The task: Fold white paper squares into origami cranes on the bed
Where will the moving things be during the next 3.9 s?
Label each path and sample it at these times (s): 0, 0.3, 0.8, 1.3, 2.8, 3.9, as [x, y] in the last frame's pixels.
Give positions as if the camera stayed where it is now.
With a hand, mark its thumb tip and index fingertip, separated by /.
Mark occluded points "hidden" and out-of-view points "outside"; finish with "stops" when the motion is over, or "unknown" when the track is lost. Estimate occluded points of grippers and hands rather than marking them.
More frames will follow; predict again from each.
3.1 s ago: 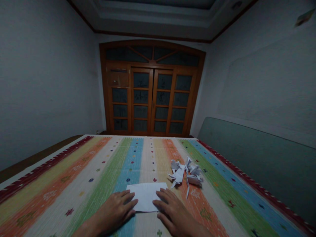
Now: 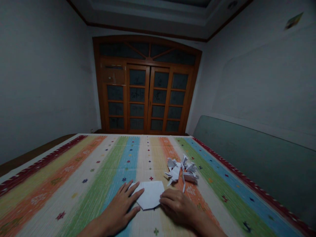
white origami paper sheet: [149, 195] [148, 197] [149, 200] [152, 202] [146, 214] [145, 208]
left hand: [138, 208]/[145, 191] [133, 203]/[144, 197] [139, 198]/[140, 181] [139, 217]/[148, 203] [139, 220]/[147, 197] [133, 222]/[149, 207]
right hand: [162, 204]/[160, 206] [165, 200]/[160, 200] [161, 193]/[161, 175] [162, 205]/[161, 178] outside/[143, 213] [153, 221]/[146, 216]

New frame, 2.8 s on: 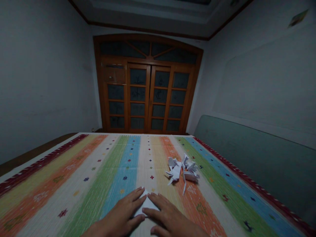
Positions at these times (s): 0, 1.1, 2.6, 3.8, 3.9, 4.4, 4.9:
left hand: [140, 218]/[148, 196] [134, 220]/[150, 206] [137, 229]/[147, 205] [139, 203]/[146, 196] [138, 203]/[146, 192] [138, 203]/[144, 183] [140, 201]/[143, 183]
right hand: [152, 236]/[144, 211] [154, 219]/[147, 214] [159, 221]/[147, 210] [158, 205]/[151, 195] [157, 203]/[152, 192] [158, 202]/[153, 191] [160, 201]/[156, 186]

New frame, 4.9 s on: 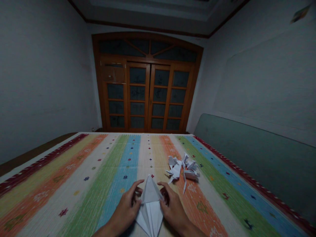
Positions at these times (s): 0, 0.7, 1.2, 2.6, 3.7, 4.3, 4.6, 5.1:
white origami paper sheet: [150, 207] [151, 211] [149, 212] [149, 216] [152, 215] [146, 214] [142, 218] [151, 206]
left hand: [140, 200]/[144, 182] [143, 207]/[147, 193] [144, 203]/[142, 209] [139, 210]/[145, 213] [143, 228]/[149, 221] [144, 228]/[147, 193] [135, 213]/[139, 211] [135, 208]/[139, 204]
right hand: [161, 200]/[156, 185] [163, 203]/[155, 188] [162, 204]/[154, 189] [159, 210]/[150, 211] [157, 220]/[153, 203] [160, 212]/[147, 199] [162, 219]/[147, 208] [167, 200]/[157, 197]

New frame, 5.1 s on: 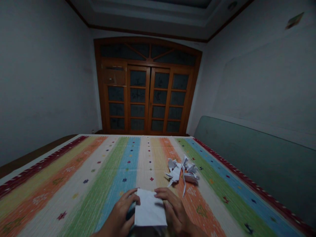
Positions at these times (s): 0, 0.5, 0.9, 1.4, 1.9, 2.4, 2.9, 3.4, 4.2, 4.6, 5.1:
white origami paper sheet: [150, 210] [149, 215] [149, 217] [148, 214] [146, 216] [146, 216] [145, 211] [145, 211] [145, 219] [148, 215] [144, 218]
left hand: [134, 212]/[139, 208] [126, 224]/[143, 203] [139, 226]/[146, 205] [137, 207]/[145, 199] [136, 210]/[145, 198] [133, 214]/[146, 194] [133, 202]/[141, 186] [138, 208]/[143, 189] [134, 219]/[148, 201] [139, 218]/[146, 220] [137, 220]/[150, 220]
right hand: [167, 203]/[157, 200] [164, 210]/[155, 205] [161, 208]/[152, 206] [160, 207]/[153, 196] [159, 212]/[151, 197] [157, 214]/[149, 196] [156, 204]/[152, 192] [153, 211]/[150, 195] [155, 216]/[148, 215] [159, 211]/[148, 211] outside/[144, 204]

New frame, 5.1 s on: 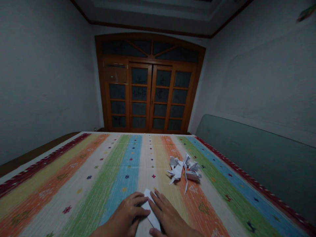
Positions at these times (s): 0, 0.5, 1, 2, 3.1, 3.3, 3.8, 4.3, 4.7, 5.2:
white origami paper sheet: [147, 213] [149, 197] [153, 197] [154, 200] [151, 203] [151, 203] [150, 204] [150, 205] [150, 202] [149, 200]
left hand: [140, 215]/[152, 215] [142, 211]/[153, 207] [144, 216]/[155, 211] [144, 207]/[149, 197] [142, 202]/[144, 206] [141, 201]/[143, 205] [139, 201]/[140, 197] [140, 204]/[144, 194] [141, 203]/[145, 189] [142, 195]/[143, 188]
right hand: [152, 236]/[147, 200] [161, 207]/[151, 199] [166, 195]/[158, 195] [163, 204]/[159, 180] [162, 200]/[157, 203] [161, 201]/[157, 203] [159, 203]/[159, 196] [161, 207]/[156, 198] [159, 203]/[157, 187] [155, 199]/[155, 190]

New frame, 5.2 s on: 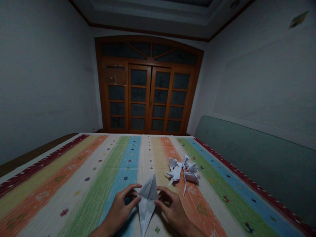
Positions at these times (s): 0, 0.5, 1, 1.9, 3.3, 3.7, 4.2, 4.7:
white origami paper sheet: [148, 201] [151, 208] [148, 205] [150, 208] [149, 211] [148, 211] [149, 212] [149, 214]
left hand: [140, 197]/[142, 190] [138, 200]/[143, 199] [137, 204]/[144, 201] [142, 206]/[144, 203] [139, 209]/[140, 217] [138, 207]/[141, 207] [141, 209]/[142, 208] [138, 214]/[141, 216]
right hand: [153, 200]/[153, 191] [163, 201]/[156, 202] [160, 205]/[150, 203] [158, 207]/[153, 190] [156, 209]/[150, 206] [158, 208]/[153, 196] [157, 208]/[155, 207] [154, 216]/[152, 209]

